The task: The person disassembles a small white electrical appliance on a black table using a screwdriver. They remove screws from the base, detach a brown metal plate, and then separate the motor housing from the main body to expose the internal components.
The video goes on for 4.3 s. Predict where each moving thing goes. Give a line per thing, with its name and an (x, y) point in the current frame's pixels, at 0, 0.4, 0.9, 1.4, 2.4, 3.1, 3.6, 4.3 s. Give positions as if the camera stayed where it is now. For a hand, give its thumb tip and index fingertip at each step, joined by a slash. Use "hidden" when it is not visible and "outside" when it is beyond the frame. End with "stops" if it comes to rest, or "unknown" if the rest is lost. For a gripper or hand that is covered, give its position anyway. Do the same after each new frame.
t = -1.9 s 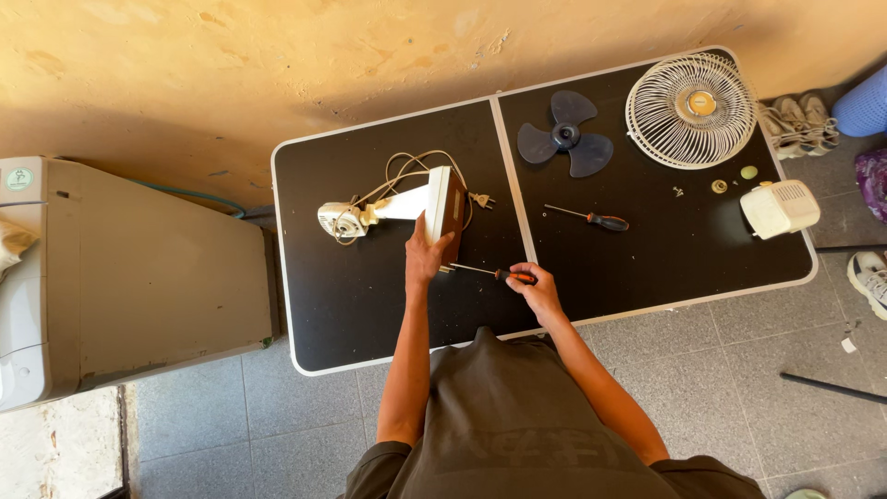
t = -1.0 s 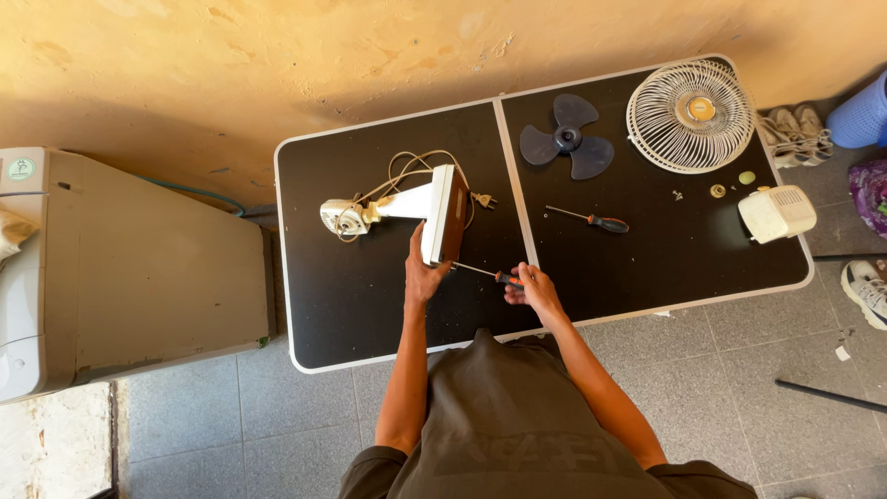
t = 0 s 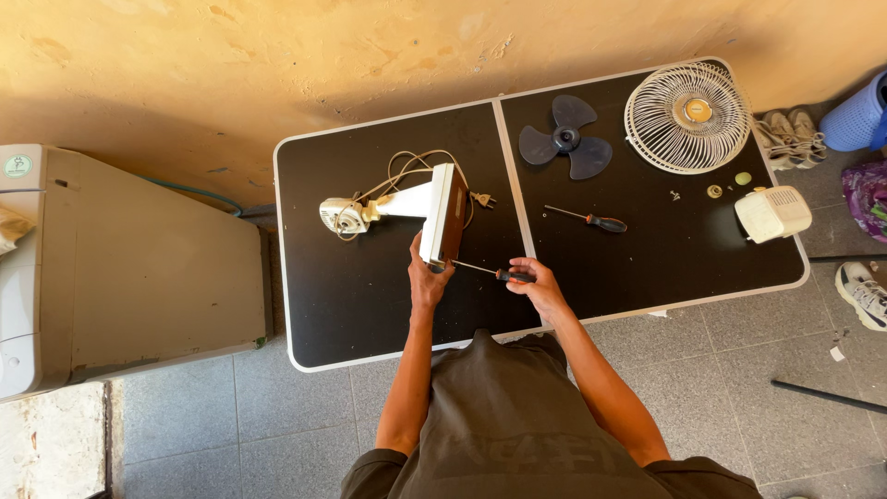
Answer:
screwdriver with orange and black handle: (500, 273) (501, 276) (502, 276) (501, 280) (489, 238) stops
right hand: (509, 282)/(512, 264) (507, 279)/(507, 274) (507, 280)/(506, 271) (505, 290)/(504, 273) (447, 259)/(452, 265) (449, 264)/(451, 251) (448, 261)/(452, 259) (453, 259)/(450, 267)

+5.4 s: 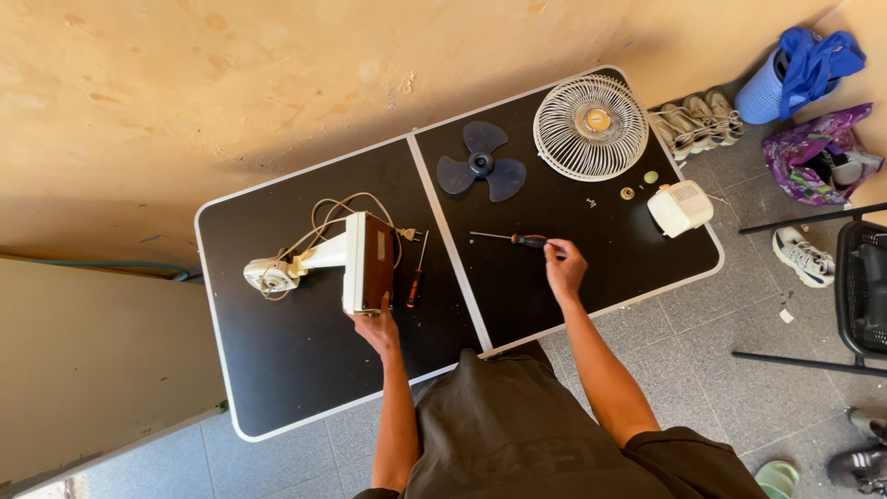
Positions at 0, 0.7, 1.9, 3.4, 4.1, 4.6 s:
white desk fan body with motor and cord: (337, 254) (358, 242) (356, 243) (337, 246) stops
brown metal base plate: (378, 263) (400, 247) (397, 235) (408, 258) (420, 256) (442, 259)
left hand: (386, 295)/(351, 294) (405, 271)/(379, 258) (404, 269)/(381, 247) (370, 278)/(360, 245) (372, 291)/(355, 245) (371, 289)/(352, 246)
right hand: (548, 245)/(551, 241) (607, 211)/(610, 207) (443, 231)/(435, 220) (400, 228)/(415, 216) (429, 258)/(431, 254) (457, 257)/(457, 250)

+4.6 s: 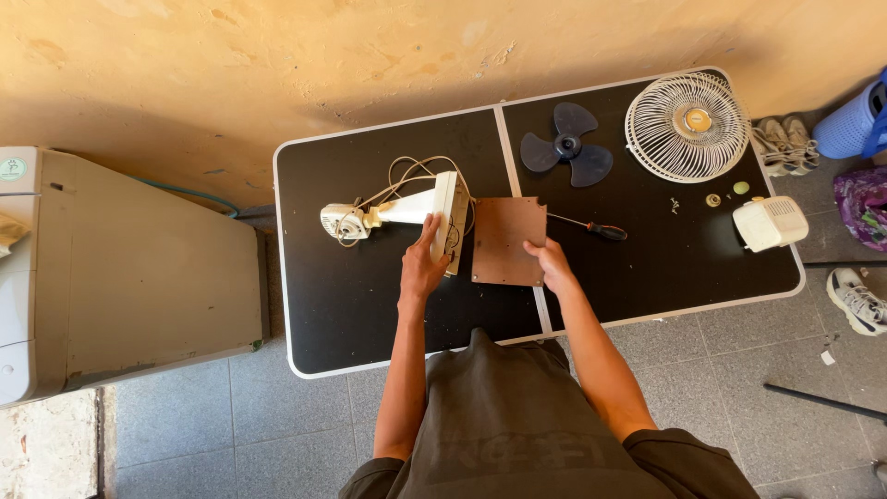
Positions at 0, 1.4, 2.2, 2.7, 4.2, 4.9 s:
brown metal base plate: (509, 241) (539, 251) stops
small brown fragment: hidden hidden (484, 243) (492, 245) (596, 218) (598, 214)
left hand: (446, 259)/(437, 212) (448, 246)/(424, 223) (448, 250)/(425, 226) (447, 249)/(425, 226) (452, 243)/(433, 230) (452, 240)/(435, 232)
right hand: (525, 242)/(524, 235) (447, 260)/(453, 252) (489, 239)/(486, 237) (494, 245)/(494, 240) (607, 215)/(605, 209) (610, 211)/(611, 204)

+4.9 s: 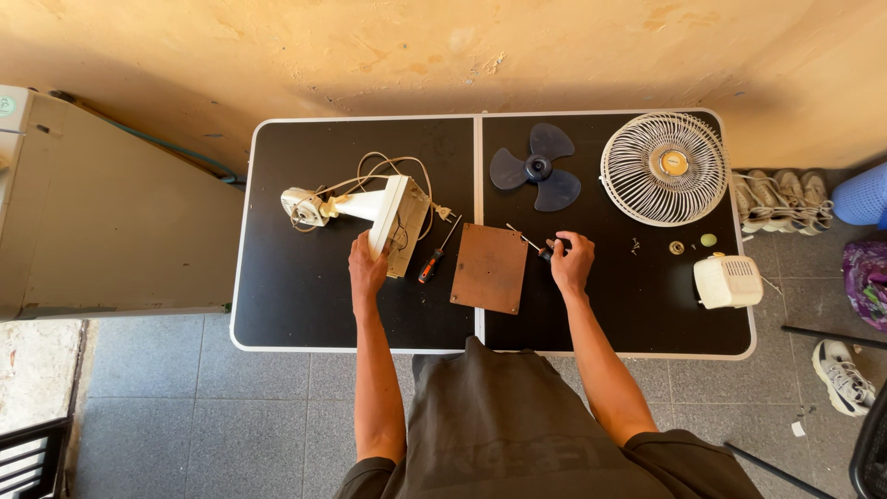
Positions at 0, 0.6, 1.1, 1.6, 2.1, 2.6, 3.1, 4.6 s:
white desk fan body with motor and cord: (370, 207) (369, 207) (362, 204) (359, 206) (341, 186) (326, 193) (292, 206) (237, 180)
left hand: (387, 242)/(372, 231) (383, 243)/(371, 231) (388, 240)/(368, 222) (395, 229)/(373, 204) (348, 183)/(348, 189) (290, 193)/(305, 184) (246, 214)/(264, 196) (226, 209)/(242, 193)
right hand: (557, 242)/(558, 235) (527, 254)/(526, 249) (472, 259)/(470, 252) (450, 270)/(449, 264) (448, 267)/(448, 261) (440, 263)/(441, 255) (421, 255)/(421, 247) (349, 224)/(357, 215)

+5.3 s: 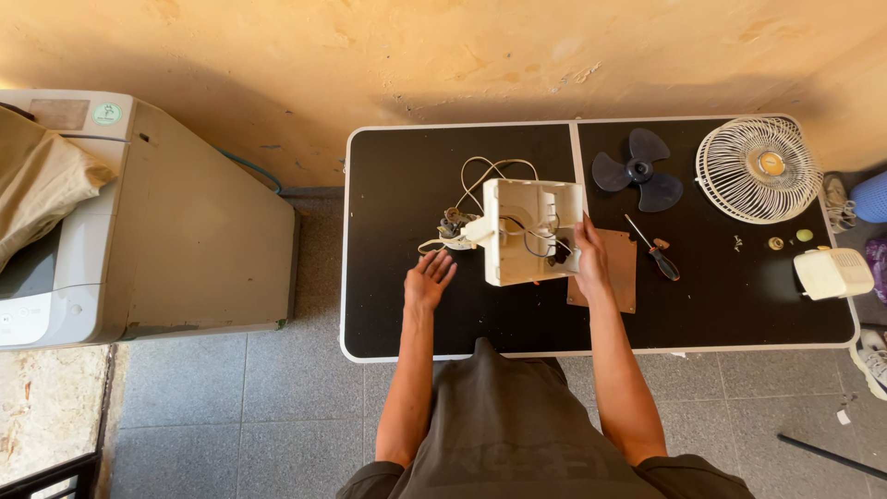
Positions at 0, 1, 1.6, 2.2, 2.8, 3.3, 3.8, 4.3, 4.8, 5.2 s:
white desk fan body with motor and cord: (513, 231) (526, 245) (525, 232) (516, 254) (511, 271) (515, 255) (527, 237) (534, 231) (525, 217) (491, 229)
left hand: (422, 254)/(435, 247) (393, 226)/(393, 225) (446, 290)/(445, 271) (452, 234)/(477, 231) (447, 239)/(476, 242) (440, 216)/(475, 211) (479, 225)/(470, 197) (506, 217)/(497, 199) (536, 313)/(500, 277) (515, 263)/(486, 233)
right hand: (578, 222)/(576, 206) (590, 241)/(579, 233) (589, 241)/(575, 235) (587, 251)/(576, 242) (574, 265)/(561, 262) (581, 257)/(577, 250) (515, 238)/(527, 201) (552, 196)/(535, 186) (534, 201)/(526, 187) (506, 235)/(499, 218)

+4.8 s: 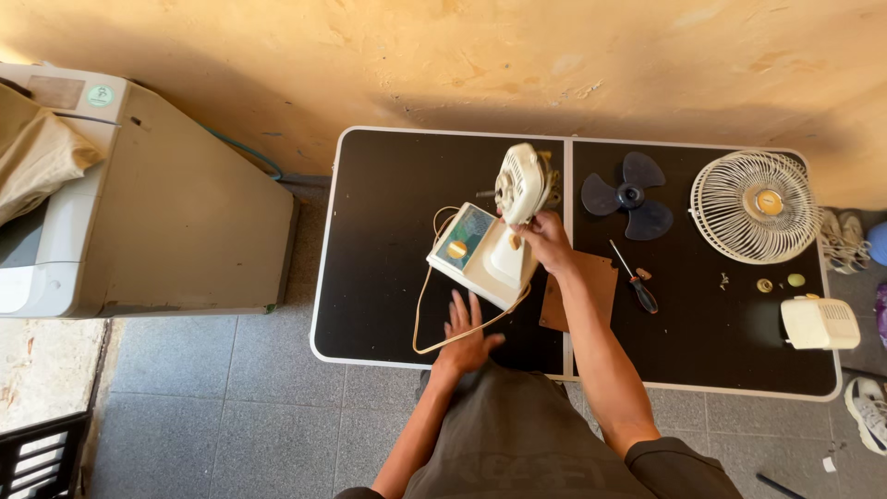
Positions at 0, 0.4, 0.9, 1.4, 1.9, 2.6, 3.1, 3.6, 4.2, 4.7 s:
white desk fan body with motor and cord: (499, 241) (464, 249) (467, 256) (473, 257) (466, 260) (460, 262) stops
left hand: (503, 339)/(472, 297) (479, 289)/(456, 254) (489, 272)/(449, 227) (447, 254)/(450, 225) (439, 251)/(446, 235) (428, 243)/(445, 239) (427, 244)/(450, 240) stops
right hand: (509, 226)/(503, 211) (483, 255)/(479, 236) (477, 261)/(470, 243) (489, 267)/(475, 271) (479, 270)/(473, 272) (488, 272)/(473, 279) (493, 276)/(464, 285) (473, 291)/(478, 285) (466, 281)/(477, 275) (462, 283)/(465, 275)

